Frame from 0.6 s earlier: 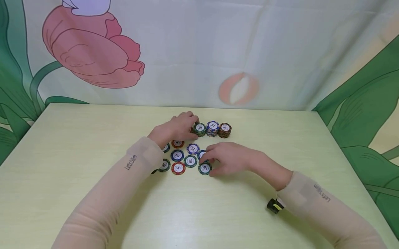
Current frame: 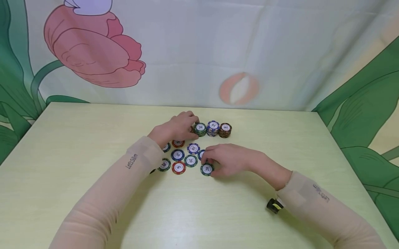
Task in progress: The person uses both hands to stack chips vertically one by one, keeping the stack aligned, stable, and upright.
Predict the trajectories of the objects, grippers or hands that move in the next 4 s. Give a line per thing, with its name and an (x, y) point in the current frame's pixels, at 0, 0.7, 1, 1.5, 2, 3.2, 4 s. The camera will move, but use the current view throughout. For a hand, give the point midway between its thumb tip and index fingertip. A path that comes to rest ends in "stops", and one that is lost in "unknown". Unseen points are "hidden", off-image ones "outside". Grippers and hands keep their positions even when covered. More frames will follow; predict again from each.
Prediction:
green poker chip: (207, 169) (209, 158) (207, 147) (204, 136) (202, 130) (200, 128) (200, 127)
right hand: (203, 165) (205, 155) (203, 146) (201, 135) (199, 131) (197, 129) (197, 126)

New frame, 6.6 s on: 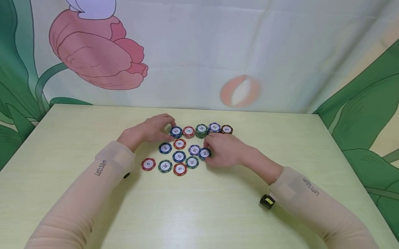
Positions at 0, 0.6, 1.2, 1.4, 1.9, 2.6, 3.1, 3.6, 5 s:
blue poker chip: (204, 154) (195, 143) (186, 138) (183, 137) (180, 134) (177, 132) stops
right hand: (202, 151) (194, 143) (186, 137) (183, 136) (180, 135) (179, 132) (178, 131) (180, 129) (201, 130)

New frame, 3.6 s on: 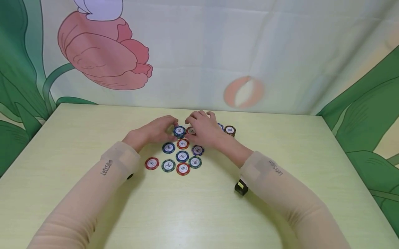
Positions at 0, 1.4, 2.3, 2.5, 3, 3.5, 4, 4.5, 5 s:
green poker chip: (195, 163) (195, 163) (196, 162) (196, 163) (197, 165) (199, 164) (199, 145) (200, 132) (203, 130)
left hand: (176, 132) (179, 128) (192, 159) (192, 161) (193, 163) (193, 160) (194, 144) (196, 133) (198, 132)
right hand: (183, 129) (204, 130) (203, 133) stops

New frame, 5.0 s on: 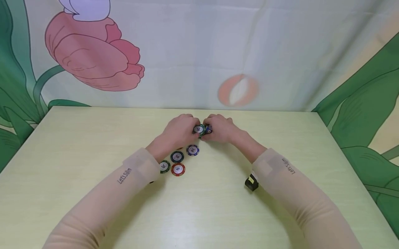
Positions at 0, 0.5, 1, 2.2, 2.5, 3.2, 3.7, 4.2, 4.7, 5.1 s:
purple poker chip: (193, 150) (193, 150) (193, 150) (195, 151) (195, 151) (195, 152) (196, 153) (203, 143) (206, 130) (208, 127)
left hand: (193, 132) (194, 131) (195, 130) (191, 147) (191, 150) (188, 151) (189, 152) (195, 143) (198, 132) (200, 129)
right hand: (199, 133) (199, 133) (199, 133) (203, 130) (209, 131) stops

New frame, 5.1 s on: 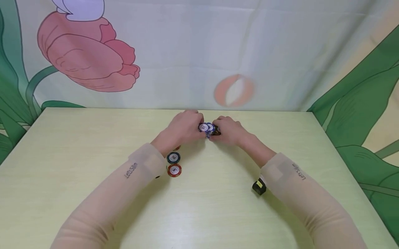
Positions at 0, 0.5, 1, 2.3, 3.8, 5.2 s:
left hand: (197, 129) (200, 128) (200, 130) (204, 129) (183, 130) (160, 164)
right hand: (206, 133) (206, 133) (206, 132) (206, 132) (205, 129) (195, 132)

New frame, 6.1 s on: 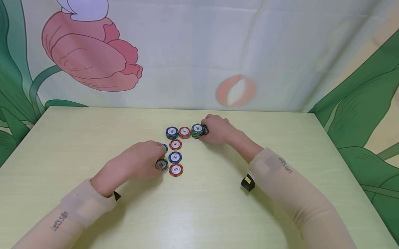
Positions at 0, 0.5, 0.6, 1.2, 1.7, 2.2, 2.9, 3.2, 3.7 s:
green poker chip: (161, 165) (170, 152) (172, 151) (185, 139) (192, 130) (195, 128) stops
left hand: (158, 162) (168, 151) (171, 149) (183, 139) (189, 131) (191, 128) (192, 130) (193, 130) (185, 137)

